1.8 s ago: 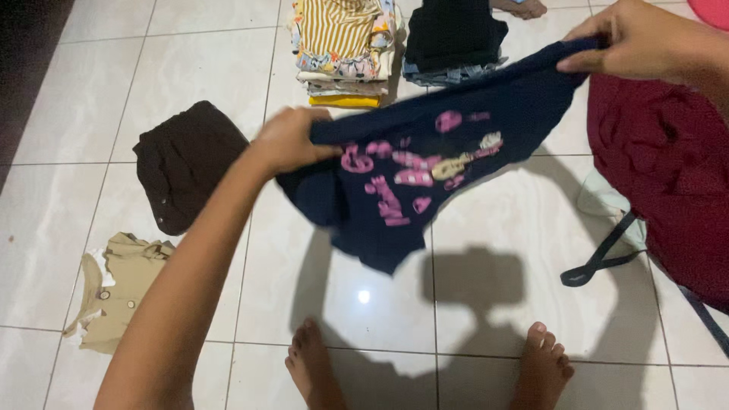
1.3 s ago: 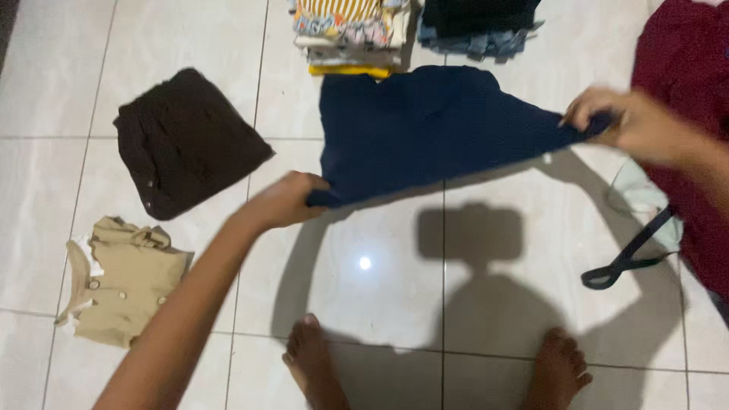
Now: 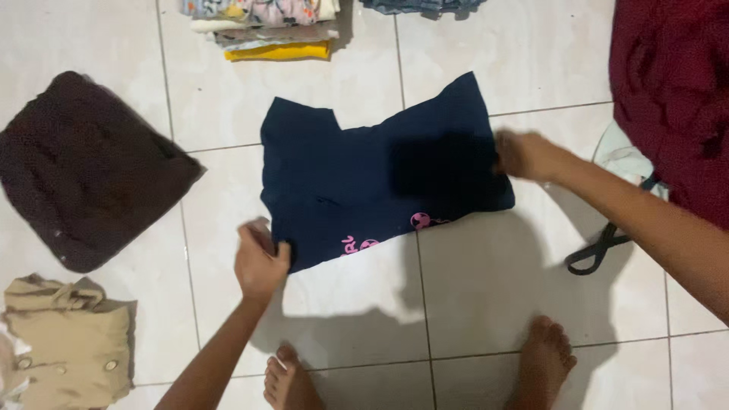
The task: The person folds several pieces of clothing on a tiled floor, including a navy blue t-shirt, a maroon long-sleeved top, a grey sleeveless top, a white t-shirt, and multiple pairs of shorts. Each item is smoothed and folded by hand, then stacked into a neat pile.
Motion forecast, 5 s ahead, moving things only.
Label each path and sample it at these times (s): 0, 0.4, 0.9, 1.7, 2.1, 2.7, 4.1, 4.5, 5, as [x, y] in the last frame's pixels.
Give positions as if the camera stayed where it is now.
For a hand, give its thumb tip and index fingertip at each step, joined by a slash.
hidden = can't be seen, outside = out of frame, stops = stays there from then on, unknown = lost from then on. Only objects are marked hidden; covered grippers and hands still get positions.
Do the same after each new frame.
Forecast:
navy t-shirt with pink print: [382, 177] [381, 169] [385, 191] [364, 202] [359, 202] [366, 193] [301, 236] [319, 222] [328, 232]
left hand: [283, 239]/[259, 226] [289, 133]/[249, 122] [276, 197]/[282, 191] [405, 153]/[406, 152] [386, 175]/[380, 162] [406, 159]/[400, 155] [296, 206]/[294, 196] [306, 170]/[292, 172] [327, 205]/[319, 208]
right hand: [493, 169]/[501, 146] [447, 99]/[444, 72] [518, 150]/[510, 140] [437, 165]/[452, 145] [395, 187]/[399, 150] [419, 183]/[424, 145] [321, 218]/[351, 174] [344, 196]/[347, 188] [349, 238]/[349, 211]

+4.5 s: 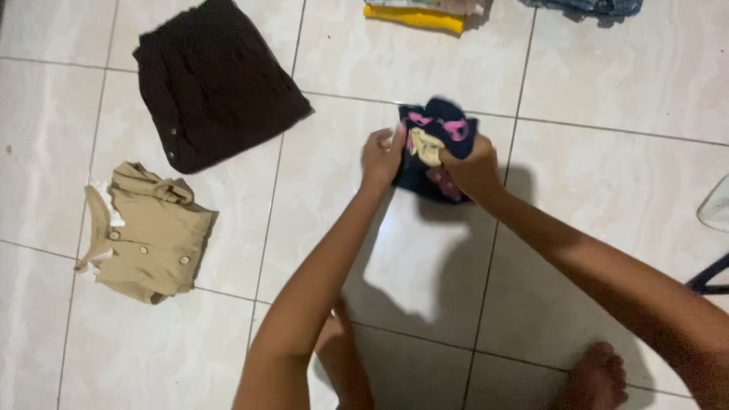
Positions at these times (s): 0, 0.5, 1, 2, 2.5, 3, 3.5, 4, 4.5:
navy t-shirt with pink print: [435, 151] [426, 168] [397, 156] [168, 211] [161, 234] stops
left hand: [404, 125]/[386, 128] [417, 161]/[403, 166] [360, 141]/[369, 152] [125, 230]/[100, 258] [327, 127]/[322, 129] [653, 121]/[641, 102] outside outside outside
right hand: [440, 152]/[443, 147] [430, 196]/[437, 171] [408, 153]/[400, 163] [197, 203]/[201, 178] [337, 138]/[349, 137] [640, 135]/[673, 107] outside outside outside

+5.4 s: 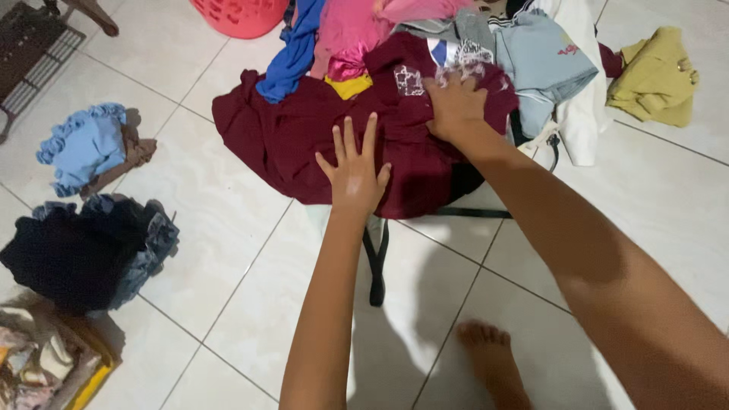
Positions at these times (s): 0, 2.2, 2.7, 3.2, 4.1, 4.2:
maroon top with patterned sleeves: [444, 85] outside outside outside outside outside
left hand: [390, 168]/[370, 114] outside outside outside outside outside

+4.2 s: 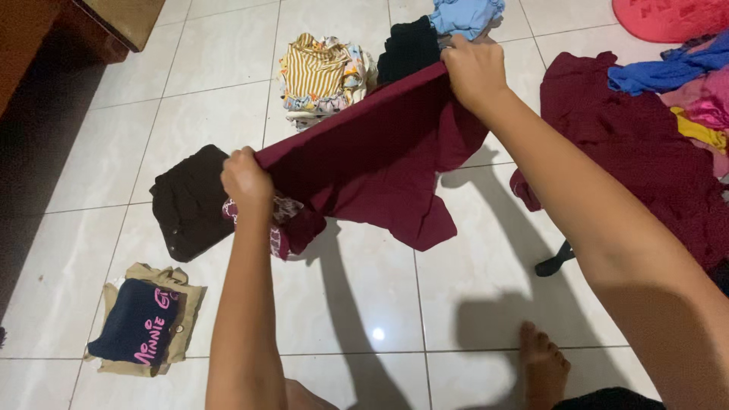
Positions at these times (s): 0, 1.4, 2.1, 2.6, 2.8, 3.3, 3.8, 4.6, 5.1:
maroon top with patterned sleeves: [370, 159] [368, 226] [374, 167] [365, 189] [360, 171] [347, 153] [345, 155] [352, 126] [353, 131]
left hand: [253, 166]/[252, 161] [271, 136]/[265, 73] [321, 174]/[305, 149] [292, 142]/[295, 118] [253, 108]/[251, 92] [231, 80]/[204, 73] [154, 99]/[152, 72] [170, 87]/[164, 121] [82, 117]/[88, 83]
right hand: [455, 65]/[448, 62] [322, 129]/[311, 95] outside [377, 76]/[348, 44] [374, 78]/[359, 55] outside outside outside outside

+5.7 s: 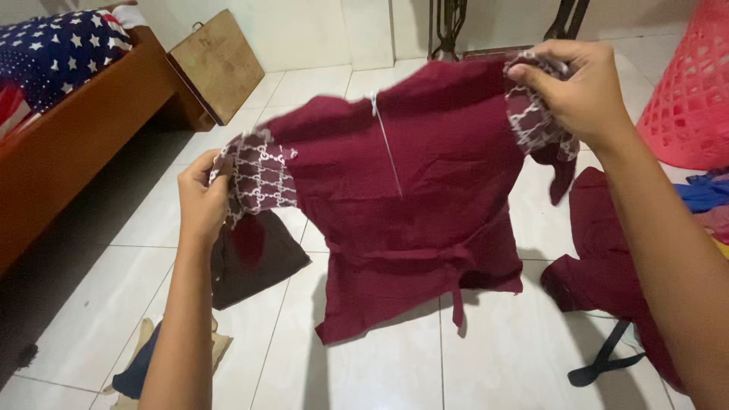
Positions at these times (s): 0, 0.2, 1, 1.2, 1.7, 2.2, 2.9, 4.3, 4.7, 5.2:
maroon top with patterned sleeves: [404, 199] [411, 203] [392, 199] [412, 253] [410, 251] [408, 261] [409, 280] [421, 278] [413, 281] [411, 281]
left hand: [231, 161]/[240, 160] [238, 165]/[246, 166] [316, 307]/[330, 306] [309, 374]/[319, 377] [369, 325]/[350, 297] [343, 351]/[368, 324] [364, 272]/[353, 269] [340, 379]/[348, 349] [289, 379]/[296, 365] [280, 356]/[260, 338]
right hand: [512, 73]/[517, 76] [521, 73]/[522, 72] [315, 131]/[305, 110] [325, 257]/[305, 224] [420, 320]/[393, 302] [440, 325]/[415, 307] [458, 217]/[454, 215] [535, 334]/[516, 320] [545, 280]/[544, 282] [520, 249]/[524, 242]

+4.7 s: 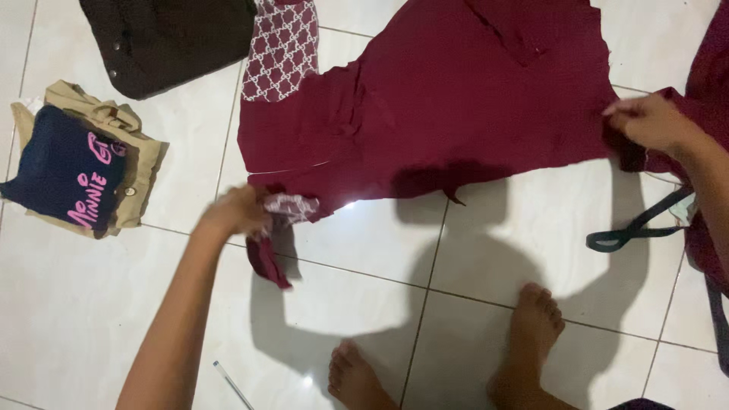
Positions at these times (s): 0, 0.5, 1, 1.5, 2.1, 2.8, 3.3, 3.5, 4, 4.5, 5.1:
maroon top with patterned sleeves: [433, 102] [431, 103] [426, 111] [424, 119] [431, 91] [418, 84] [417, 101] [419, 103] [420, 94] [413, 89] [431, 104]
left hand: [263, 223]/[270, 202] [248, 186]/[217, 164] [241, 157]/[211, 145] [338, 206]/[319, 163] [305, 196]/[294, 173] [282, 66]/[234, 54] [223, 84]/[227, 79] [231, 144]/[238, 127] [269, 114]/[268, 114] [283, 129]/[285, 125] [438, 80]/[427, 41]
right hand: [616, 119]/[610, 118] [617, 70]/[629, 59] [410, 173]/[399, 151] [385, 160]/[374, 121] [373, 164]/[373, 111] [494, 16]/[495, 2] [631, 4]/[618, 12] [582, 89]/[573, 92] [384, 58]/[379, 49] [294, 50]/[282, 51] [526, 70]/[566, 40]

